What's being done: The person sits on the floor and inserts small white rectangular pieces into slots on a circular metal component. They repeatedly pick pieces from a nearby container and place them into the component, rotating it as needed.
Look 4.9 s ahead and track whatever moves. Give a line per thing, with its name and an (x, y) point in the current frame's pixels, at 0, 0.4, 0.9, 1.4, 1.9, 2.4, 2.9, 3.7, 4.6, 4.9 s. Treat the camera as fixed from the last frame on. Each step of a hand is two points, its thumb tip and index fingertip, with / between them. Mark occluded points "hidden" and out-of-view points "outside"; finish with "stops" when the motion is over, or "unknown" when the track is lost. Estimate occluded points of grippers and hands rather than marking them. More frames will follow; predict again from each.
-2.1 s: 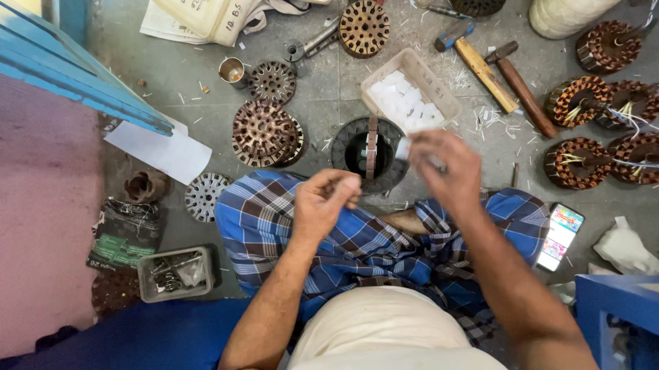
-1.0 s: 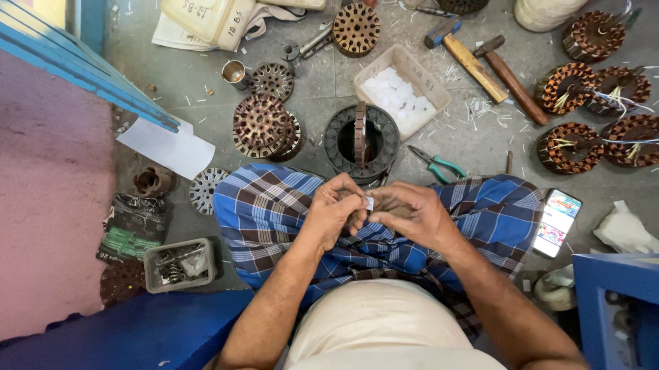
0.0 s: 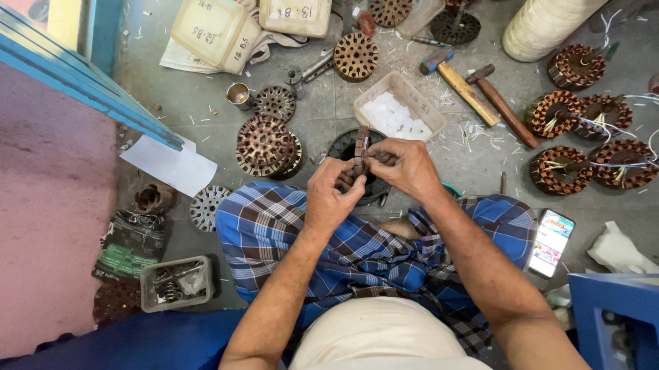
small white insulation piece: hidden hidden hidden hidden hidden hidden hidden (372, 197) (372, 204) (367, 158)
left hand: (363, 178)/(353, 165) (352, 169)/(352, 155) (354, 167)/(354, 157) (362, 177)/(353, 159) (362, 182)/(346, 155) (365, 176)/(355, 157) (364, 174)/(354, 153) (368, 205)/(369, 198) (368, 204)/(365, 203) (347, 168)/(349, 157)
right hand: (370, 162)/(371, 152) (374, 164)/(373, 146) (373, 164)/(373, 158) (371, 168)/(370, 159) (402, 137)/(400, 128) (404, 142)/(402, 140) (399, 135)/(404, 131) (383, 204)/(384, 180) (377, 214)/(377, 197) (372, 165)/(375, 154)

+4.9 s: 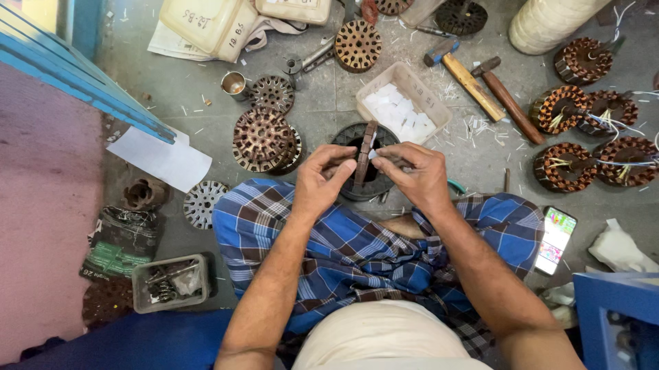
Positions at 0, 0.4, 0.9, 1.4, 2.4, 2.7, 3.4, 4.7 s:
small white insulation piece: hidden hidden hidden hidden hidden hidden (405, 118) (377, 209)
left hand: (352, 164)/(353, 153) (355, 167)/(359, 154) (354, 162)/(357, 151) (354, 162)/(356, 150) (366, 180)/(354, 164) (364, 171)/(354, 158) (344, 167)/(342, 158) (371, 203)/(368, 202)
right hand: (377, 161)/(380, 150) (377, 158)/(378, 150) (378, 160)/(376, 154) (374, 159)/(374, 152) (407, 131)/(408, 121) (402, 142)/(402, 129) (403, 125)/(405, 117) (383, 222)/(381, 202)

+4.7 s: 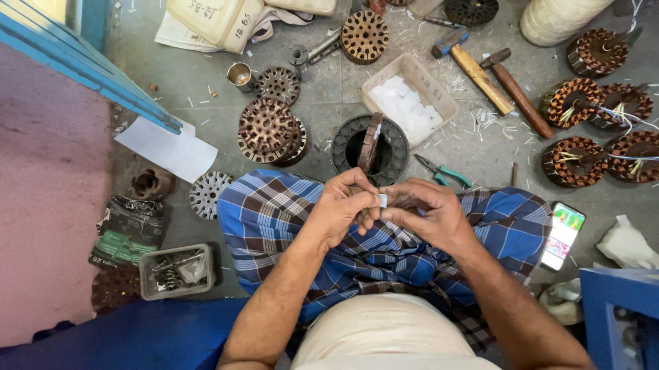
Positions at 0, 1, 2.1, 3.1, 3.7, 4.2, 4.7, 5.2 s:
small white insulation piece: (382, 200) (375, 148) hidden hidden hidden hidden hidden hidden
small white insulation piece: hidden hidden hidden hidden (397, 177) (389, 199) (378, 202) (371, 152)
left hand: (377, 195)/(373, 194) (361, 163)/(362, 149) (368, 169)/(362, 153) (368, 162)/(358, 149) (380, 191)/(380, 185) (383, 209)/(383, 198) (373, 198)/(370, 195) (356, 162)/(359, 147)
right hand: (388, 214)/(387, 194) (380, 150)/(380, 144) (378, 160)/(378, 151) (407, 133)/(408, 127) (405, 180)/(400, 174) (395, 207)/(396, 199) (385, 214)/(383, 195) (379, 157)/(378, 149)

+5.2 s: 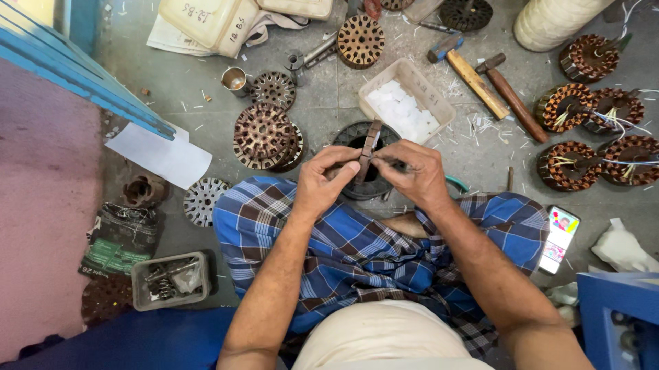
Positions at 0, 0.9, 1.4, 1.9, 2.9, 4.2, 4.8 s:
small white insulation piece: hidden hidden hidden hidden (418, 136) (379, 173) (372, 157)
left hand: (355, 167)/(358, 152) (357, 170)/(360, 157) (365, 179)/(356, 158) (365, 174)/(356, 161) (360, 171)/(353, 162) (357, 174)/(354, 169) (356, 169)/(359, 157)
right hand: (378, 162)/(378, 154) (376, 163)/(377, 156) (374, 168)/(375, 159) (409, 138)/(412, 124) (419, 134)/(422, 128) (385, 182)/(384, 169) (379, 162)/(378, 151)

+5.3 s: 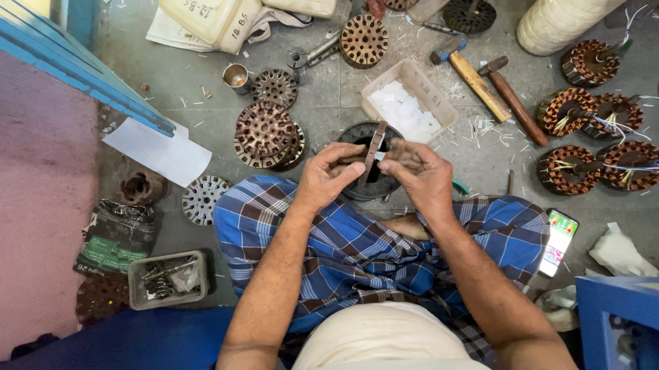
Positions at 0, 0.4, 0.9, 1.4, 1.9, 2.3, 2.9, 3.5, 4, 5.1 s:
small white insulation piece: hidden hidden hidden hidden hidden hidden hidden hidden (396, 218) (372, 160)
left hand: (360, 167)/(362, 149) (361, 169)/(365, 155) (364, 168)/(366, 153) (367, 174)/(357, 151) (372, 171)/(363, 157) (361, 162)/(358, 154) (349, 163)/(346, 150) (396, 215)/(393, 207) (392, 218)/(392, 212) (361, 174)/(362, 157)
right hand: (386, 162)/(391, 146) (382, 161)/(382, 155) (380, 167)/(381, 157) (388, 159)/(390, 146) (405, 142)/(405, 130) (405, 127)/(408, 120) (417, 120)/(421, 101) (403, 214)/(413, 170) (401, 217)/(405, 211) (379, 165)/(383, 156)

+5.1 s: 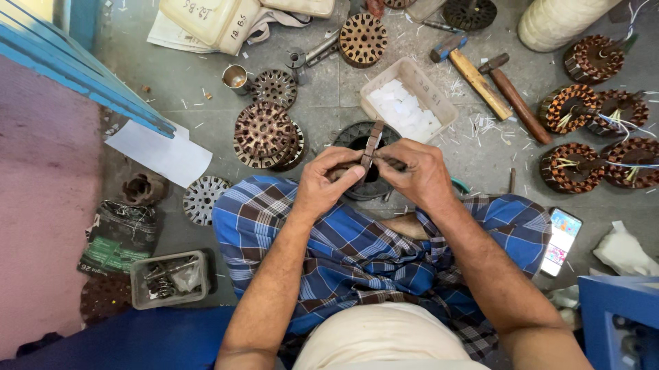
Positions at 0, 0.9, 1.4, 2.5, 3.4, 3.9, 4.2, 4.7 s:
small white insulation piece: hidden hidden hidden hidden (398, 193) (392, 222) (382, 216) (373, 161)
left hand: (360, 172)/(362, 155) (362, 175)/(364, 156) (364, 175)/(364, 155) (373, 174)/(360, 159) (388, 198)/(387, 190) (391, 225)/(386, 218) (379, 211)/(377, 208) (360, 173)/(360, 159)
right hand: (379, 163)/(382, 153) (381, 162)/(380, 156) (381, 167)/(380, 159) (408, 139)/(406, 132) (408, 203)/(404, 194) (400, 222)/(398, 215) (388, 232)/(387, 209) (380, 166)/(380, 156)

